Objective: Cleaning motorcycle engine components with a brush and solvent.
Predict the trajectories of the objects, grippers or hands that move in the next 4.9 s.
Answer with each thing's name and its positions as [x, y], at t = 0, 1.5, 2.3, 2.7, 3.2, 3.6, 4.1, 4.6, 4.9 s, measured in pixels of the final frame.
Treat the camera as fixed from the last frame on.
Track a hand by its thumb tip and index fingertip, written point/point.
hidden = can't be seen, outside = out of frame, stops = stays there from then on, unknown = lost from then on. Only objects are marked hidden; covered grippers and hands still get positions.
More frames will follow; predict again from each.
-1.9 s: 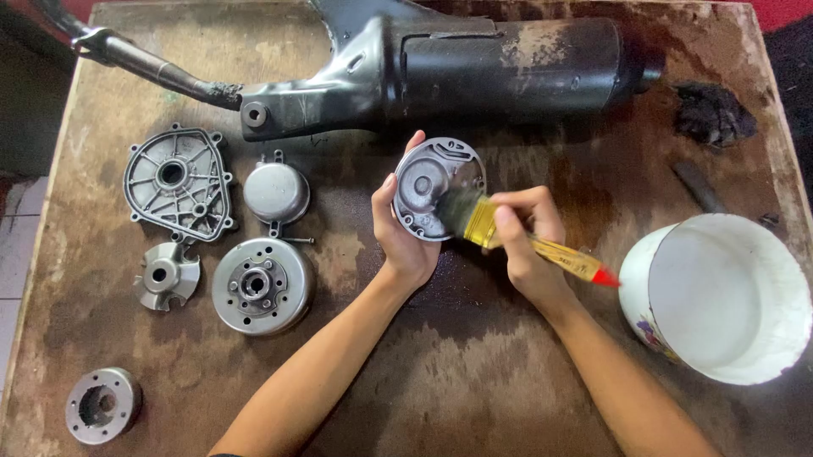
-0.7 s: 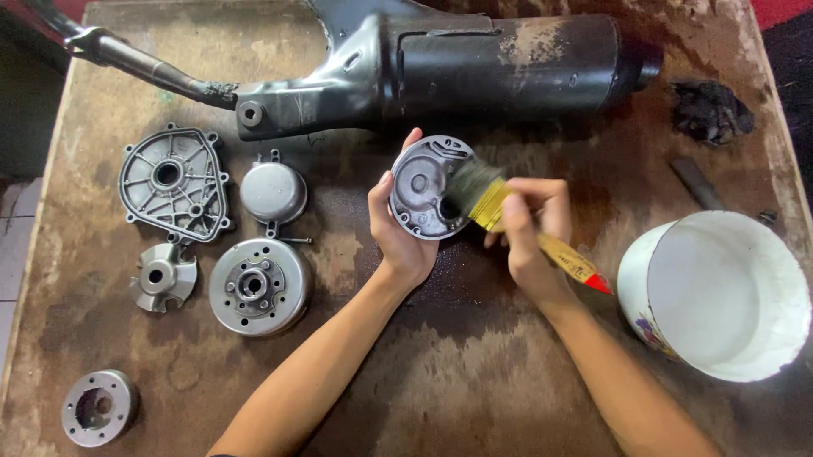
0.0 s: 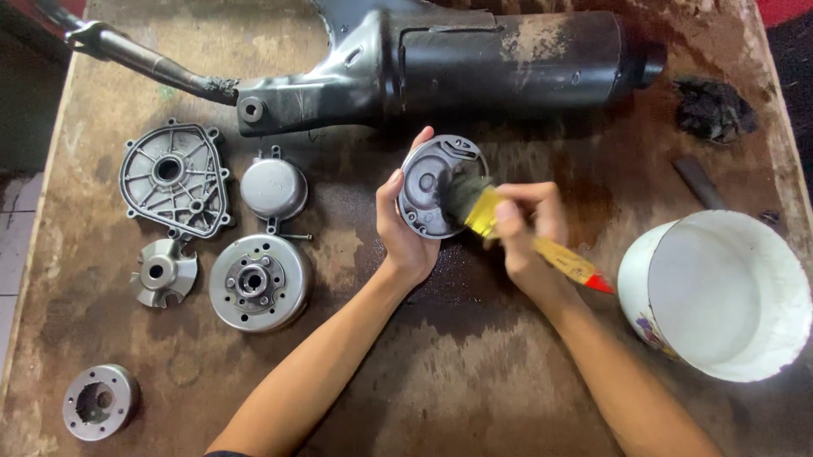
yellow paintbrush with red tip: [521, 234] [504, 238] [527, 221] [503, 239] [523, 226] [514, 242] [516, 239] [537, 220] [532, 222]
left hand: [396, 172]/[430, 130] [407, 176]/[444, 134] [414, 175]/[446, 136] [405, 173]/[441, 133] [414, 174]/[448, 133] [403, 176]/[438, 134] [403, 175]/[438, 134] [394, 174]/[428, 130] [392, 174]/[423, 130]
right hand: [501, 206]/[503, 194] [479, 218]/[487, 202] [512, 194]/[516, 175] [474, 220]/[473, 205] [508, 198]/[506, 189] [484, 218]/[481, 210] [491, 215]/[490, 209] [527, 190]/[524, 181] [519, 192]/[518, 184]

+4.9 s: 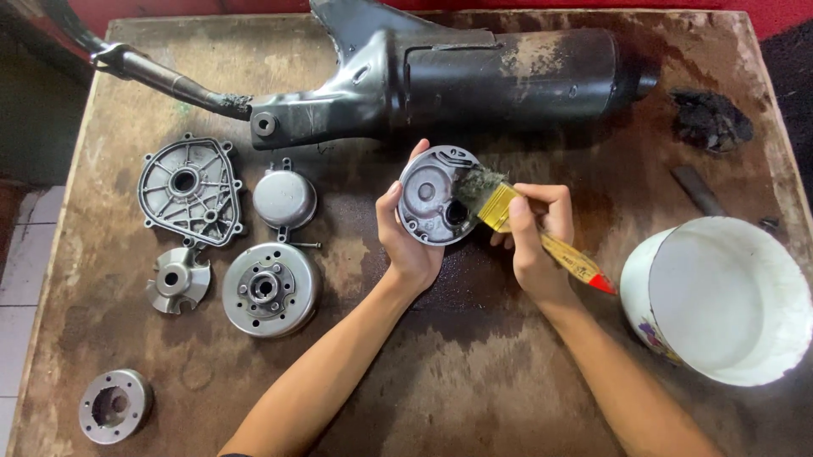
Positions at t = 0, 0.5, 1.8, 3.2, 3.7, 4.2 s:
round silver metal engine cover: [441, 196] [437, 195] [442, 194] [455, 200] stops
yellow paintbrush with red tip: [531, 230] [530, 237] [538, 238] [519, 231] [511, 241] [499, 256]
left hand: [395, 183]/[425, 141] [387, 186]/[420, 143] [397, 189]/[430, 142] [417, 187]/[449, 148] stops
right hand: [518, 201]/[517, 193] [517, 209]/[514, 201] [527, 209]/[525, 205] [502, 211]/[504, 191] [493, 224]/[495, 196] [468, 252]/[470, 221]

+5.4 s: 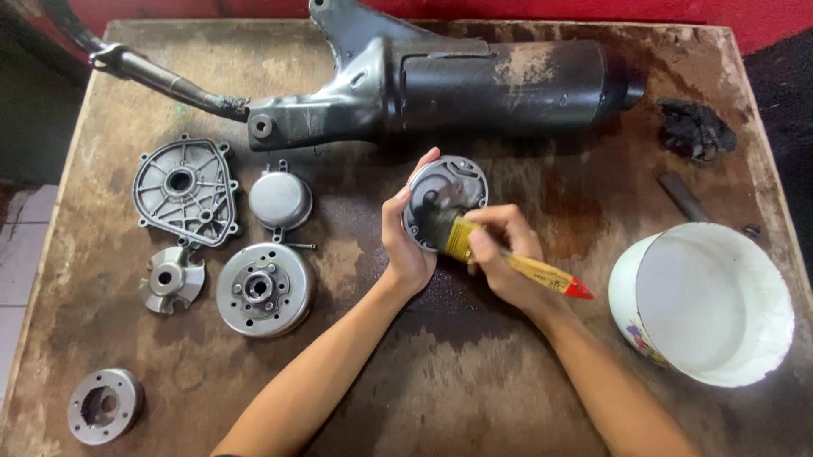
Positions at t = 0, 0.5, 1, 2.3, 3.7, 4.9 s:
yellow paintbrush with red tip: [498, 255] [499, 255] [505, 238] [519, 247] [502, 254] [506, 243]
left hand: [403, 190]/[438, 151] [410, 192]/[444, 153] [410, 190]/[443, 153] [387, 188]/[421, 147] [407, 191]/[442, 151] [413, 187]/[447, 149]
right hand: [472, 235]/[474, 221] [474, 235]/[478, 219] [489, 216]/[491, 200] [493, 224]/[494, 219] [476, 233]/[483, 220] [490, 216]/[500, 203]

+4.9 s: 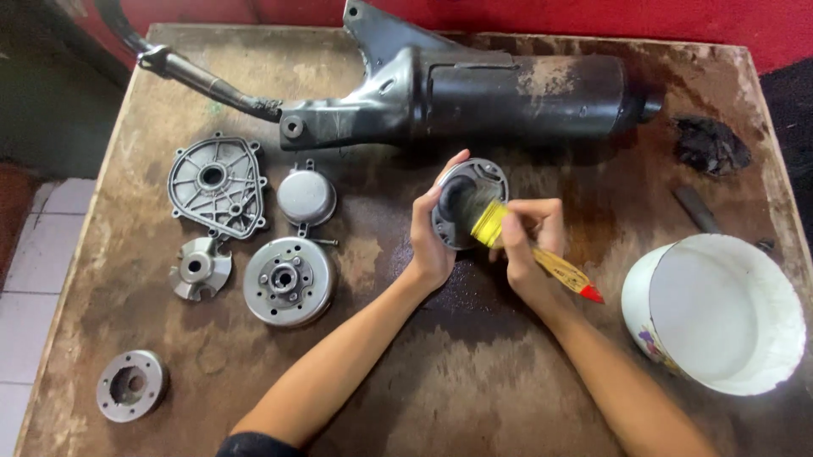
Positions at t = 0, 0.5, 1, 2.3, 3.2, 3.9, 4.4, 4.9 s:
yellow paintbrush with red tip: [521, 245] [521, 254] [522, 255] [536, 239] [530, 238] [517, 250] [520, 251] [534, 232]
right hand: [507, 218]/[516, 206] [499, 232]/[504, 221] [497, 234]/[505, 223] [524, 210]/[528, 202] [516, 213]/[524, 202] [495, 232]/[499, 217] [498, 236]/[500, 220] [513, 217]/[525, 197]

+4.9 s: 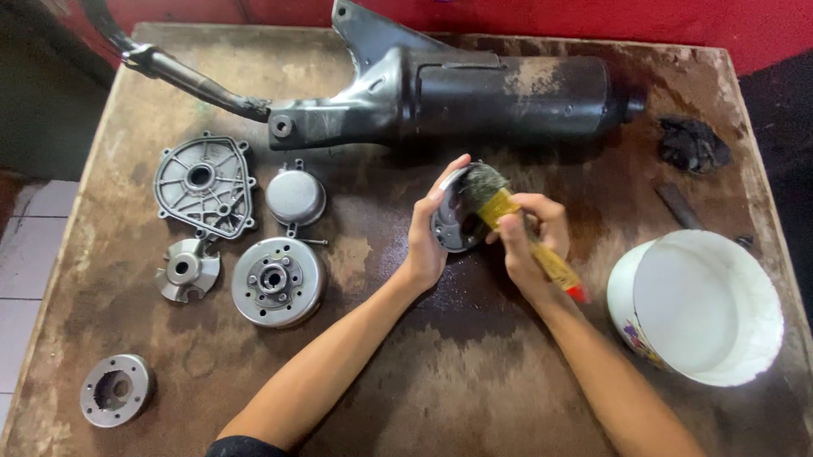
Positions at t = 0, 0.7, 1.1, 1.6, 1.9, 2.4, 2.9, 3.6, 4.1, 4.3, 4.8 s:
yellow paintbrush with red tip: [523, 234] [497, 259] [536, 223] [529, 241] [640, 282] [789, 276] [558, 216] [510, 254] [529, 240] [534, 238] [531, 253]
right hand: [503, 219]/[514, 199] [464, 268]/[475, 229] [527, 211]/[523, 238] [507, 213]/[495, 212] [586, 241]/[579, 244] [745, 248]/[751, 258] [537, 181]/[524, 175] [491, 229]/[485, 222] [516, 209]/[511, 204] [525, 207]/[517, 201] [512, 224]/[506, 224]

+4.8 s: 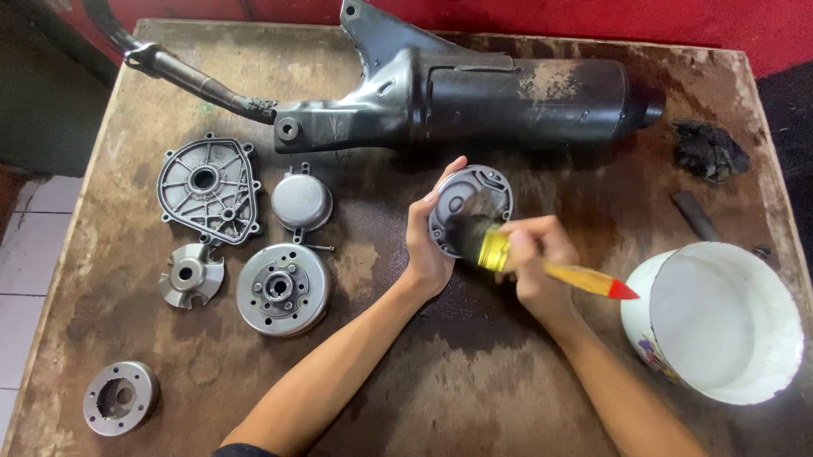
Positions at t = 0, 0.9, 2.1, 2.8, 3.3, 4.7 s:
yellow paintbrush with red tip: [536, 263] [563, 254] [552, 260] [552, 259] [553, 262] [547, 255]
right hand: [517, 233]/[510, 232] [554, 217]/[543, 215] [533, 230]/[526, 236] [531, 233]/[524, 235] [534, 235]/[525, 238] [536, 222]/[531, 222]

